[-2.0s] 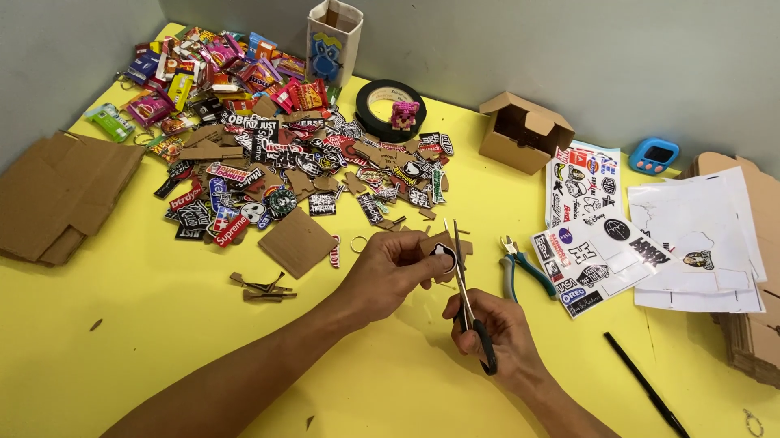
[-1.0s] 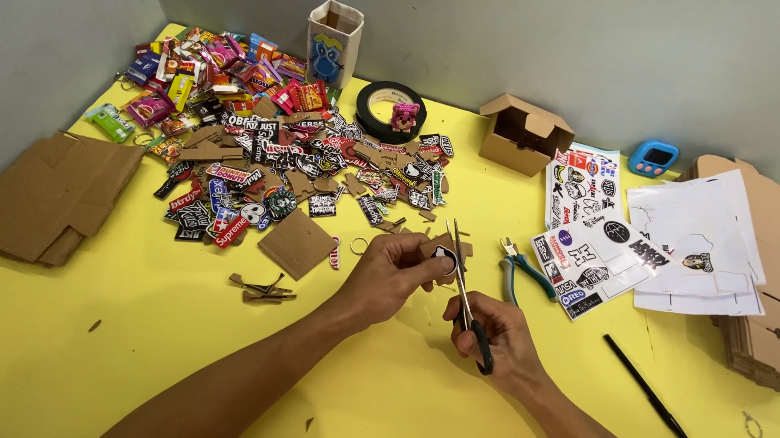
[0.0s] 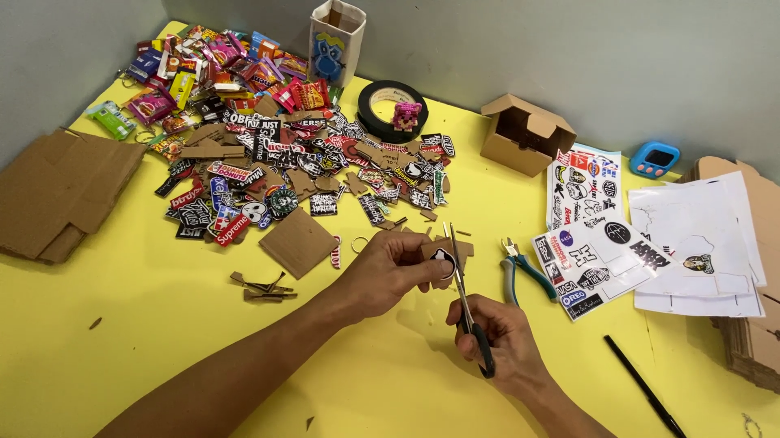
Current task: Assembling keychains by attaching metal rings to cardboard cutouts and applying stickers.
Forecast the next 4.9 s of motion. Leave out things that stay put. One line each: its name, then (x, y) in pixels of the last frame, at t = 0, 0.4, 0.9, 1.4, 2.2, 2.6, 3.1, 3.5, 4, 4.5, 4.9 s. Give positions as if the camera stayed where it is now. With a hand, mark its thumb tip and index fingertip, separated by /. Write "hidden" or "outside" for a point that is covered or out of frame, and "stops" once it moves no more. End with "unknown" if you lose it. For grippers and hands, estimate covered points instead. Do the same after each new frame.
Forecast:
left hand: (448, 265)/(449, 273) (450, 256)/(440, 274) (452, 257)/(431, 275) (452, 258)/(438, 274) (453, 260)/(440, 279) (451, 264)/(439, 278) (452, 267)/(442, 280) stops
right hand: (456, 334)/(453, 328) (454, 331)/(453, 329) (456, 330)/(452, 322) (452, 332)/(455, 326) (452, 332)/(455, 327) (462, 344)/(453, 329) stops

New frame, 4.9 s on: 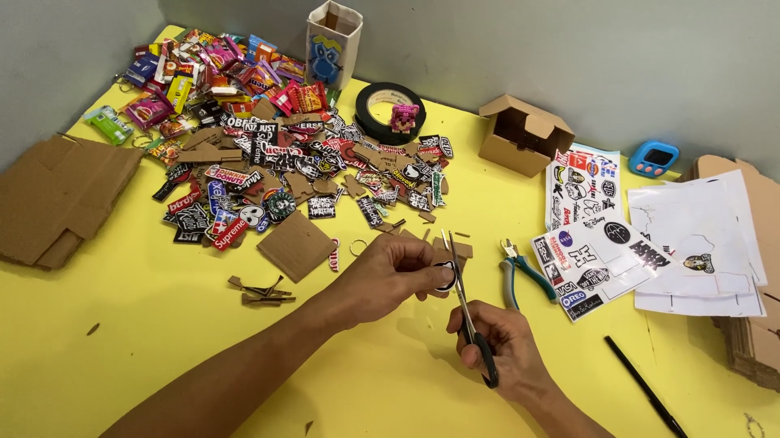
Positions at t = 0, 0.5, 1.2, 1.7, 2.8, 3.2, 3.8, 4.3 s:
right hand: (464, 350)/(453, 336) (456, 347)/(452, 333) (465, 350)/(452, 333) (461, 347)/(452, 332) (458, 344)/(450, 334) (453, 343)/(451, 335) (454, 338)/(449, 332) (447, 337)/(452, 331)

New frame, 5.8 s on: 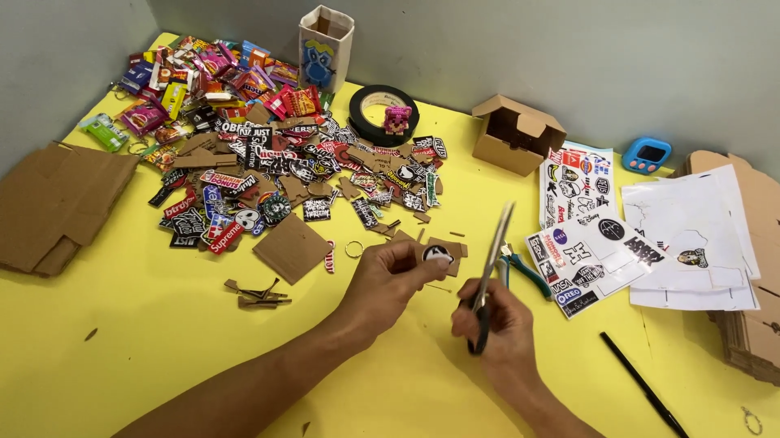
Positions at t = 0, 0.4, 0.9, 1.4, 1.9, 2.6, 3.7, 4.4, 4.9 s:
black-handled scissors: (485, 280) (462, 299) stops
left hand: (447, 260)/(425, 280) (449, 260)/(435, 280) (450, 262)/(435, 283) (450, 261)/(439, 282) (451, 262)/(443, 284) (452, 262)/(444, 284) (452, 261)/(442, 284) (450, 264)/(440, 282) (448, 261)/(446, 279)
right hand: (454, 310)/(462, 300) (450, 337)/(442, 319) (451, 336)/(441, 319) (452, 335)/(443, 319) (452, 333)/(443, 319) (453, 329)/(445, 319) (451, 326)/(450, 323) stops

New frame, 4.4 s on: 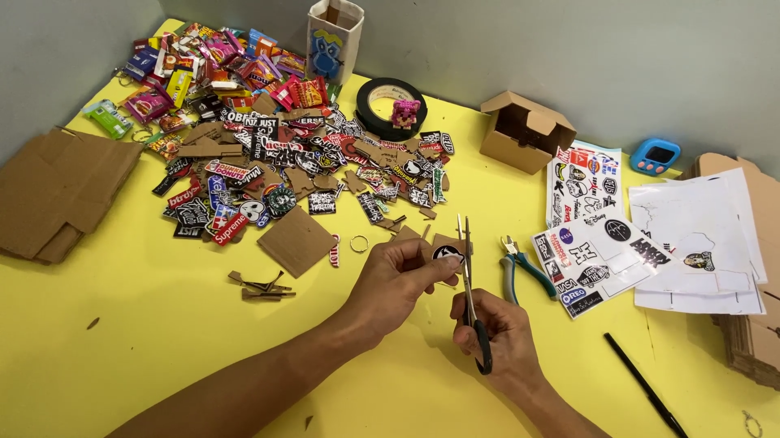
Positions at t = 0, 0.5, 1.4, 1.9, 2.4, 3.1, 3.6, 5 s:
round black-and-white sticker cardboard cutout: (447, 257) (445, 256) (441, 259) (442, 261) (443, 262) (442, 260) (437, 262) (433, 268)
left hand: (457, 262)/(446, 280) (454, 260)/(452, 277) (452, 265)/(443, 281) (453, 266)/(447, 284) (453, 267)/(451, 281) (453, 267)/(441, 283) (447, 269)/(437, 283) (441, 280)/(420, 290)
right hand: (454, 327)/(457, 323) (455, 328)/(453, 322) (455, 333)/(457, 328) (465, 341)/(454, 328) (464, 340)/(454, 328) (461, 338)/(456, 328) (452, 338)/(456, 333) (462, 349)/(452, 335)

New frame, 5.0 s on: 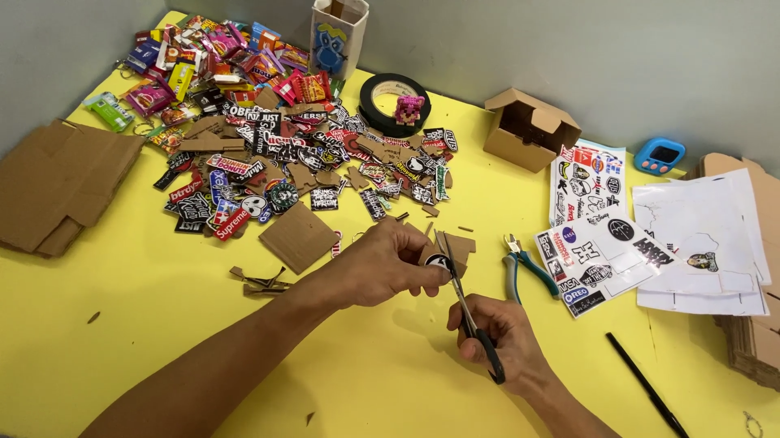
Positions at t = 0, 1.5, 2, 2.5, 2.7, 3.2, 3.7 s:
black-handled scissors: (464, 307) (473, 302) (473, 300) (472, 298) (471, 296) (516, 270) (532, 264)
round black-and-white sticker cardboard cutout: (438, 265) (452, 262) (453, 261) (450, 261) (450, 259) (447, 277) (455, 272)
left hand: (446, 278)/(424, 288) (463, 272)/(452, 284) (464, 269)/(452, 283) (461, 268)/(450, 282) (461, 267)/(441, 284) (450, 285)/(434, 287) (461, 276)/(460, 289)
right hand: (466, 347)/(455, 334) (474, 345)/(457, 328) (468, 340)/(460, 327) (456, 330)/(461, 327) (450, 338)/(463, 329) (462, 302)/(484, 289) (471, 291)/(499, 284)

